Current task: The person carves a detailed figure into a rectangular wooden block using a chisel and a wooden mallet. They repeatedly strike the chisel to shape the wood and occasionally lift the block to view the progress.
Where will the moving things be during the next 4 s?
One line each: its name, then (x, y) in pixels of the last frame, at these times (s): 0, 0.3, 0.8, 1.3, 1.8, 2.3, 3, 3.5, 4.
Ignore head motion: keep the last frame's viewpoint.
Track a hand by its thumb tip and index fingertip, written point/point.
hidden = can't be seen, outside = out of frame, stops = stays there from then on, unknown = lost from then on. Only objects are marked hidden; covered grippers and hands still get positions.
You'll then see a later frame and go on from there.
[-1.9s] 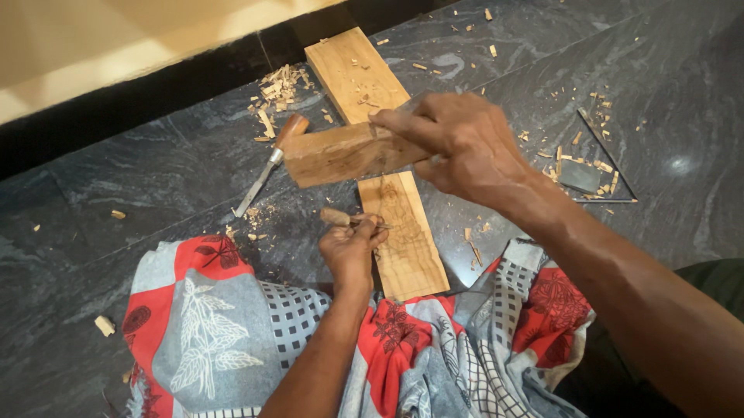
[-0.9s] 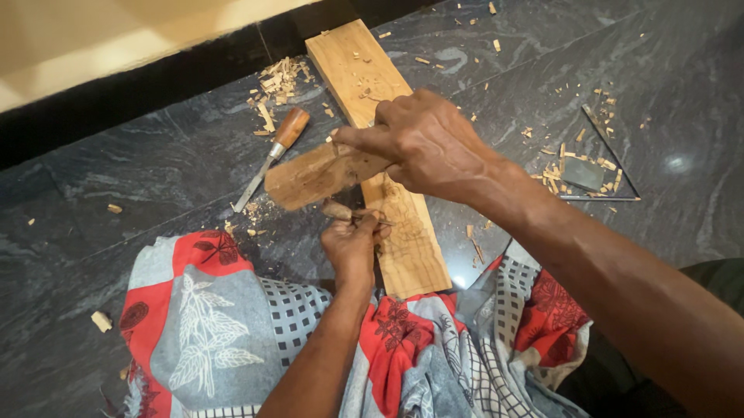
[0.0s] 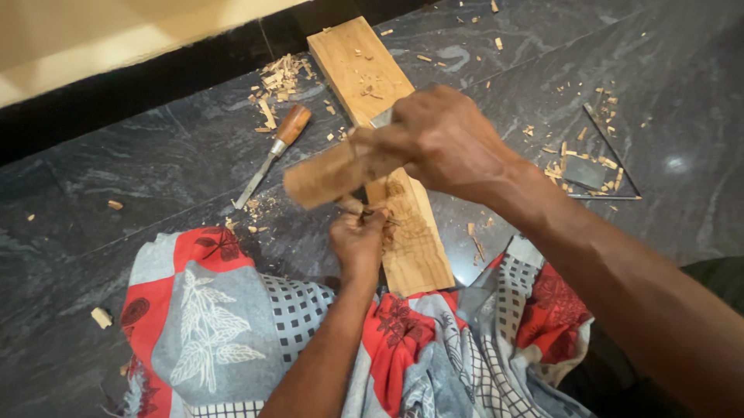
wooden block mallet: (346, 166) (382, 127) (364, 136) (339, 183) (343, 186) (339, 198) (351, 210) (486, 203) (492, 220)
small carving chisel with dull brown handle: (353, 207) (351, 209) (355, 208) (358, 209) (359, 213) (360, 223) (335, 217) (317, 214) (317, 212)
left hand: (382, 210)/(382, 210) (377, 211)/(377, 209) (381, 210)/(381, 208) (384, 211)/(383, 209) (390, 212)/(381, 212) (392, 218)/(388, 223) (394, 217)/(380, 212) (338, 195)/(340, 203) (343, 199)/(341, 202)
right hand: (394, 150)/(357, 134) (441, 152)/(412, 95) (426, 152)/(390, 106) (376, 152)/(340, 144) (378, 158)/(346, 149) (381, 172)/(346, 163) (392, 181)/(357, 174) (486, 234)/(504, 206) (412, 268)/(403, 245)

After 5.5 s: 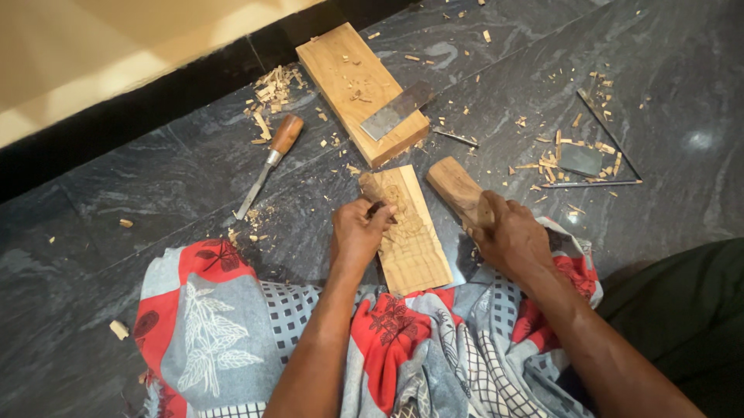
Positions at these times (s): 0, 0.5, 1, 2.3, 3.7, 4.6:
wooden block mallet: (468, 202) (469, 200) (486, 154) (495, 166) (484, 143) (491, 166)
small carving chisel with dull brown handle: (374, 195) (380, 193) (423, 198) (370, 189) (410, 193) (359, 193)
left hand: (391, 208)/(389, 211) (396, 207)/(393, 209) (417, 215)/(412, 212) (385, 204)/(388, 202) (403, 210)/(402, 208) (383, 210)/(382, 209)
right hand: (474, 232)/(488, 193) (476, 233)/(489, 194) (494, 211)/(517, 151) (502, 214)/(521, 158) (499, 197)/(513, 133) (497, 216)/(515, 162)

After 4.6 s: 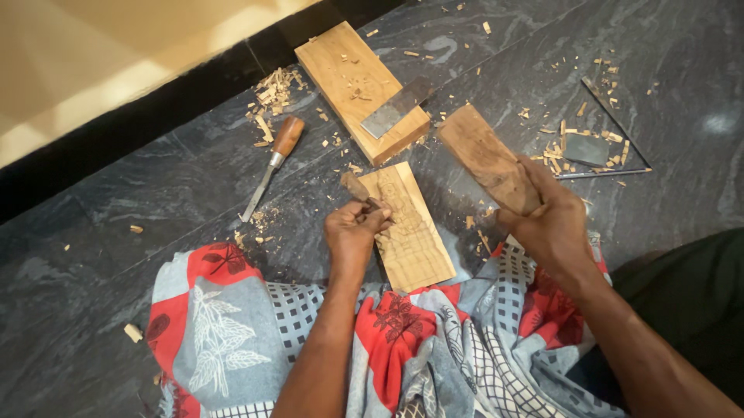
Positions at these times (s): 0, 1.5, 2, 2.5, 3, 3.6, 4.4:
wooden block mallet: (491, 163) (499, 148) (475, 172) (511, 160) (503, 160) (487, 109) (401, 119)
small carving chisel with dull brown handle: (362, 194) (387, 193) (424, 208) (354, 192) (364, 190) (366, 187) (386, 183)
left hand: (386, 210)/(384, 209) (395, 211)/(391, 207) (402, 219)/(411, 211) (378, 204)/(380, 201) (383, 207)/(388, 202) (383, 203)/(389, 199) (391, 207)/(393, 208)
right hand: (499, 213)/(516, 157) (500, 202)/(532, 135) (492, 218)/(498, 158) (499, 209)/(520, 161) (499, 209)/(521, 160) (486, 175)/(507, 111) (451, 153)/(422, 101)

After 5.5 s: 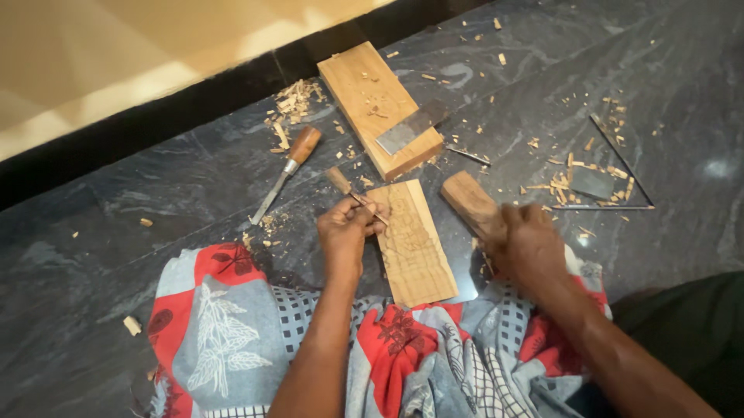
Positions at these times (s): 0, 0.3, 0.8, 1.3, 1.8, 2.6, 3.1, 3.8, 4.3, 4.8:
small carving chisel with dull brown handle: (351, 193) (340, 194) (343, 191) (461, 241) (473, 242) (408, 292) (574, 238) (541, 246) (539, 255) hidden
wooden block with carved figure: (412, 243) (412, 243) (412, 243) (412, 243) (412, 243) (394, 225) (485, 188) (457, 187) (451, 192) (439, 189)
left hand: (371, 205)/(375, 203) (360, 203)/(362, 200) (362, 201)/(363, 198) (445, 267)/(450, 276) (383, 242)/(363, 233) (403, 254)/(396, 217) (474, 243)/(465, 200) (424, 252)/(430, 196) (415, 256)/(420, 192) (406, 253)/(410, 193)
right hand: (492, 239)/(501, 203) (419, 273)/(409, 235) (410, 311)/(404, 297) (467, 248)/(459, 235) (463, 255)/(470, 253) (452, 287)/(451, 261) (514, 249)/(492, 221) (497, 255)/(487, 222) (489, 269)/(482, 224) (481, 265)/(478, 231)

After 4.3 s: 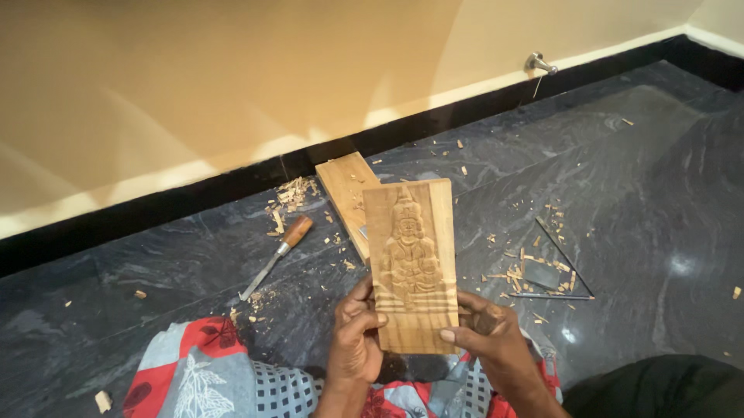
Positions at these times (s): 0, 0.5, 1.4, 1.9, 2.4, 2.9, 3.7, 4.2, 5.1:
wooden block with carved figure: (413, 266) (404, 263) (397, 261) (398, 262) (397, 263) (396, 262) (393, 264) (393, 263) (385, 277)
left hand: (381, 319)/(387, 264) (374, 316)/(379, 265) (367, 311)/(374, 262) (370, 314)/(375, 263) (369, 312)/(375, 261) (370, 310)/(374, 262) (376, 303)/(377, 265) (378, 302)/(378, 265) (372, 309)/(379, 278)
right hand: (445, 333)/(440, 294) (439, 330)/(438, 301) (431, 329)/(429, 300) (435, 326)/(429, 303) (434, 326)/(430, 303) (432, 326)/(431, 303) (432, 330)/(431, 301) (438, 326)/(440, 300) (424, 334)/(432, 307)

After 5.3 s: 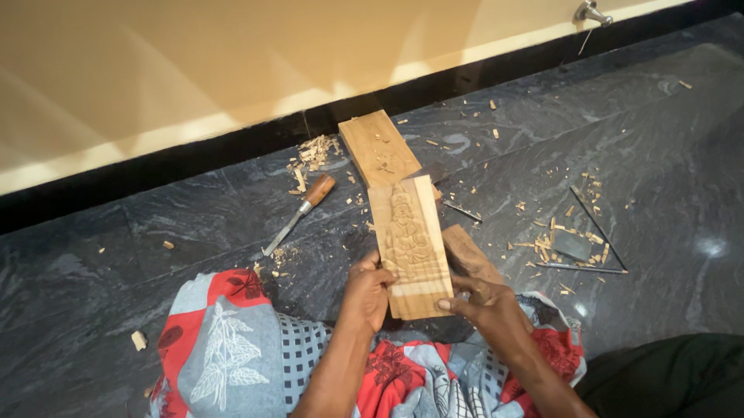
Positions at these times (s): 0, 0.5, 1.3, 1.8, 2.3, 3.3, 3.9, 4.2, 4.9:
small carving chisel with dull brown handle: hidden (457, 300) (441, 301) (481, 228) (410, 272) (345, 252) (329, 295) stops
wooden block with carved figure: (412, 247) (406, 271) (405, 268) (405, 257) (405, 257) (418, 271) (475, 267) (455, 276) (469, 297)
left hand: (395, 277)/(404, 251) (385, 290)/(392, 281) (390, 292)/(380, 278) (360, 258)/(357, 248) (421, 280)/(426, 282) (355, 246)/(334, 247) (375, 235)/(429, 201) (361, 243)/(418, 205) (423, 236)/(457, 221)
right hand: (444, 306)/(450, 284) (432, 314)/(447, 313) (420, 312)/(440, 305) (484, 243)/(484, 218) (423, 285)/(422, 276) (411, 291)/(458, 244) (512, 306)/(573, 220) (499, 315)/(549, 238) (480, 306)/(510, 253)

